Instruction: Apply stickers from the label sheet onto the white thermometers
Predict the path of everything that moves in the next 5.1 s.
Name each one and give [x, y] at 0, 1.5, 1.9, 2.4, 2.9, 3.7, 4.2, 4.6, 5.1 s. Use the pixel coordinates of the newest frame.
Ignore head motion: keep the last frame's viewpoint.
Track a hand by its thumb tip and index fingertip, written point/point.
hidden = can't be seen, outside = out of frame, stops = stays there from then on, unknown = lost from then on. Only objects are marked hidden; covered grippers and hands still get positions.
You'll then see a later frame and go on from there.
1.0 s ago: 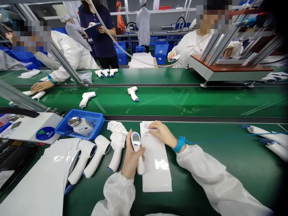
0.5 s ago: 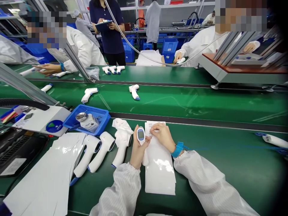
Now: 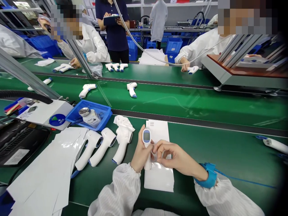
white and blue thermometer: [147, 146] [155, 152] [155, 152] [157, 147] [154, 144] [131, 89] stops
white and blue thermometer: hidden [224, 110] [224, 110] [224, 110] [224, 110] [185, 103] [130, 148] [143, 134] [143, 131]
left hand: [155, 144]/[143, 126] [156, 147]/[150, 133] [156, 146]/[151, 133] [156, 143]/[153, 132] [154, 151]/[144, 125] [144, 133]/[141, 124] [138, 140]/[126, 129] [148, 128]/[138, 117] [149, 128]/[141, 116]
right hand: [158, 158]/[160, 160] [157, 139]/[157, 140] [156, 138]/[156, 140] [157, 140]/[155, 135] [150, 154]/[149, 136] [186, 107]/[186, 101] [152, 166]/[149, 143] [157, 130]/[153, 130] [152, 127]/[151, 130]

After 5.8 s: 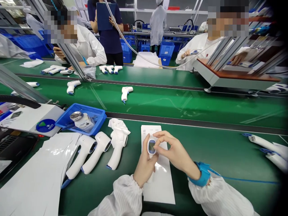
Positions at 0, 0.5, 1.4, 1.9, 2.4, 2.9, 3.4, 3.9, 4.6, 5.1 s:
white and blue thermometer: [152, 151] [152, 153] [152, 159] [152, 158] [152, 158] [151, 149] [149, 146] [152, 155] [146, 99] [146, 99]
white and blue thermometer: hidden hidden [207, 109] [207, 109] [207, 109] [207, 109] [207, 109] [207, 109] [207, 109] [177, 106]
glossy white label sheet, nearly empty: [158, 167] [158, 167] [158, 167] [158, 167] [158, 167] [158, 167] [158, 167] [158, 167] [155, 168] [56, 168]
left hand: [159, 151]/[149, 134] [157, 154]/[149, 135] [152, 152]/[147, 138] [152, 152]/[148, 137] [152, 151]/[150, 137] [148, 141]/[148, 134] [148, 141]/[146, 132] [155, 162]/[148, 133] [146, 155]/[143, 154] [47, 163]/[50, 163]
right hand: [155, 147]/[156, 149] [153, 142]/[155, 144] [153, 142]/[154, 144] [153, 142]/[154, 144] [153, 142]/[153, 144] [156, 140]/[156, 141] [153, 147]/[156, 141] [152, 137]/[151, 140] [155, 104]/[159, 98] [178, 111]/[182, 113]

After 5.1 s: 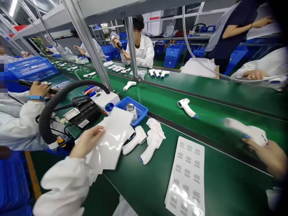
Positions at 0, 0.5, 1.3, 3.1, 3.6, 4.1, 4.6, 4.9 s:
white and blue thermometer: [248, 132] [190, 178] [203, 173] [65, 159] [203, 171] stops
glossy white label sheet, nearly empty: [111, 138] [100, 137] stops
left hand: [109, 131]/[108, 133] [169, 172]/[167, 140] [196, 167]/[186, 147] [81, 153]/[54, 144] [200, 170]/[191, 149] [200, 172]/[191, 149] [198, 174]/[192, 150] [192, 165]/[190, 149]
right hand: [240, 138]/[248, 143] [190, 166]/[184, 149] [202, 161]/[200, 158] [203, 188]/[209, 197] [200, 190]/[203, 195] [198, 160]/[200, 164] [197, 159]/[199, 161] [197, 158]/[199, 161]

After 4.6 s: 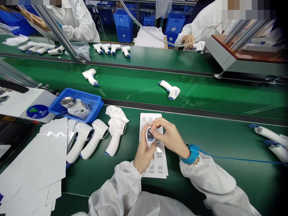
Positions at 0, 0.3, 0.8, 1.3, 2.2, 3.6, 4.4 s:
white and blue thermometer: [150, 140] [150, 141] [150, 141] [149, 140] [146, 143] [140, 138] hidden
white and blue thermometer: [170, 90] [170, 90] [170, 90] [170, 90] [170, 90] [170, 90] [113, 82]
left hand: [155, 142]/[149, 123] [150, 137]/[148, 124] [150, 138]/[147, 124] [148, 130]/[150, 125] [145, 131]/[145, 123] [150, 144]/[133, 116] unknown
right hand: [152, 130]/[153, 132] [151, 130]/[152, 132] [151, 130]/[152, 132] [150, 128]/[151, 129] [155, 130]/[158, 128] [142, 172]/[137, 136] [113, 83]/[116, 80]

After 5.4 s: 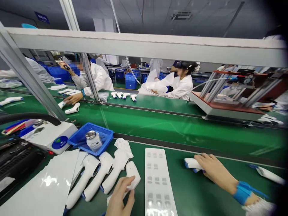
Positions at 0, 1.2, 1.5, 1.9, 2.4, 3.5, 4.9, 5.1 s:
white and blue thermometer: [194, 163] [159, 185] [158, 184] [159, 183] [158, 183] [158, 185] [157, 171] [154, 169]
white and blue thermometer: [201, 170] [218, 173] stops
right hand: [207, 168]/[193, 160] [165, 173]/[164, 175] [169, 194]/[169, 199] [161, 176]/[162, 178] [159, 170]/[159, 171] [158, 169]/[159, 170] [164, 177]/[163, 172] [164, 174]/[161, 171]

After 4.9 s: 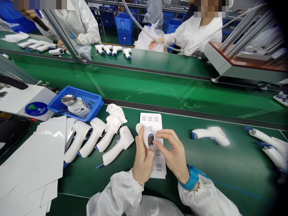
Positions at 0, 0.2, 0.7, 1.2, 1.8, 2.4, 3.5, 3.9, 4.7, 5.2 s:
white and blue thermometer: [148, 140] [143, 138] [139, 138] [139, 138] [135, 139] [135, 140] [141, 141] [145, 144] [156, 74] [156, 74]
white and blue thermometer: [212, 134] [212, 134] [212, 134] [212, 134] [212, 134] [212, 134] [212, 134] [212, 134] [227, 140] [155, 137]
left hand: [150, 143]/[142, 127] [149, 144]/[140, 127] [148, 146]/[138, 128] [148, 146]/[137, 128] [145, 145]/[133, 128] [145, 145]/[134, 129] [147, 145]/[138, 127] [144, 137]/[135, 122] [149, 134]/[151, 130] [159, 126]/[148, 117]
right hand: [156, 141]/[155, 137] [156, 139]/[154, 137] [155, 139]/[152, 138] [152, 139]/[153, 139] [161, 153]/[169, 159] [164, 153]/[170, 160] [152, 154]/[159, 149] [151, 142]/[151, 139] [208, 143]/[224, 143] [160, 155]/[158, 143]

